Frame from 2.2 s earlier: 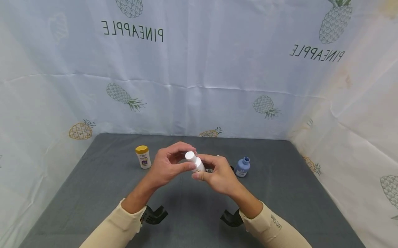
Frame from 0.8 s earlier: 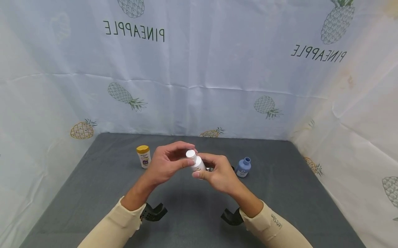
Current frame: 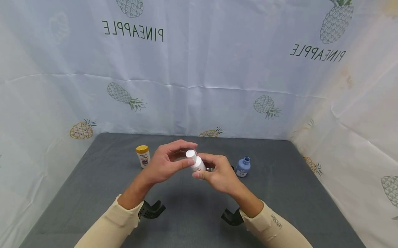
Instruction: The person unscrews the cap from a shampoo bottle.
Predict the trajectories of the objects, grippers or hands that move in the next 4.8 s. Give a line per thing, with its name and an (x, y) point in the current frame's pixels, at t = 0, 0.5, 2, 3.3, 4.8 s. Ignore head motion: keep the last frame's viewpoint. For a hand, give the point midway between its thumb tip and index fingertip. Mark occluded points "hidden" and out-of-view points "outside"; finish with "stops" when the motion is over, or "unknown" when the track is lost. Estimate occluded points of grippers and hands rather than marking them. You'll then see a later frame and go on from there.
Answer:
small white round bottle: (198, 165) (199, 164) (197, 162) (192, 153) (187, 159)
small white cap: (191, 154) (190, 155) (183, 155) (178, 153) (176, 161)
left hand: (194, 157) (193, 159) (186, 157) (179, 155) (175, 164)
right hand: (190, 167) (191, 167) (191, 164) (187, 155) (183, 160)

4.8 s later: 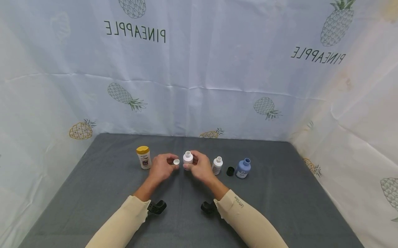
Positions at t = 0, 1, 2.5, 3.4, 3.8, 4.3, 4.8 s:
left hand: (176, 165) (177, 169) (175, 159) (146, 149) (143, 150) stops
right hand: (183, 161) (184, 167) (181, 160) (161, 153) (151, 156) (143, 158) (140, 161)

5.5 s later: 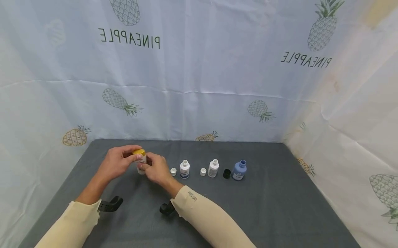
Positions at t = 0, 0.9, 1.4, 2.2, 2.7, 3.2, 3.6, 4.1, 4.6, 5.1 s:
white oval shampoo bottle: (141, 163) (144, 163) (154, 166) (174, 170) (178, 172) (181, 168) (182, 167) (182, 166) (184, 164) (184, 162)
yellow oval cap: (139, 152) (141, 149) (151, 151) (171, 156) (177, 156) (179, 153) (180, 152) stops
left hand: (139, 153) (141, 150) (151, 152) (172, 158) (178, 159) (181, 156) (182, 153) (182, 152) stops
right hand: (136, 163) (137, 162) (147, 165) (166, 169) (171, 169) (173, 166) (174, 164) (175, 162) stops

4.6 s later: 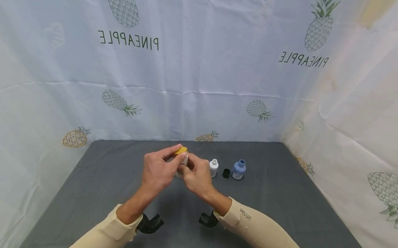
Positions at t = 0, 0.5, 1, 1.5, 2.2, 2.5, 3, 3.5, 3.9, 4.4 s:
right hand: (177, 160) (177, 160) (173, 168) (174, 166) (177, 162) (176, 163) (177, 163) (177, 165) (177, 169) (176, 170)

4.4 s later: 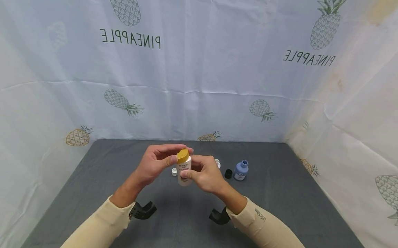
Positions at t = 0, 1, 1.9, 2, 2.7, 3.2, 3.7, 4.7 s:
white oval shampoo bottle: (185, 171) (185, 171) (187, 170) (188, 171) (187, 171) (186, 171) (187, 171) (174, 166)
yellow oval cap: (183, 155) (183, 155) (186, 154) (186, 154) (185, 155) (185, 155) (185, 155) (164, 142)
left hand: (183, 155) (182, 155) (180, 154) (182, 153) (187, 156) (185, 157) (187, 156) (165, 142)
right hand: (178, 171) (178, 170) (181, 169) (181, 169) (180, 171) (180, 169) (180, 169) (167, 166)

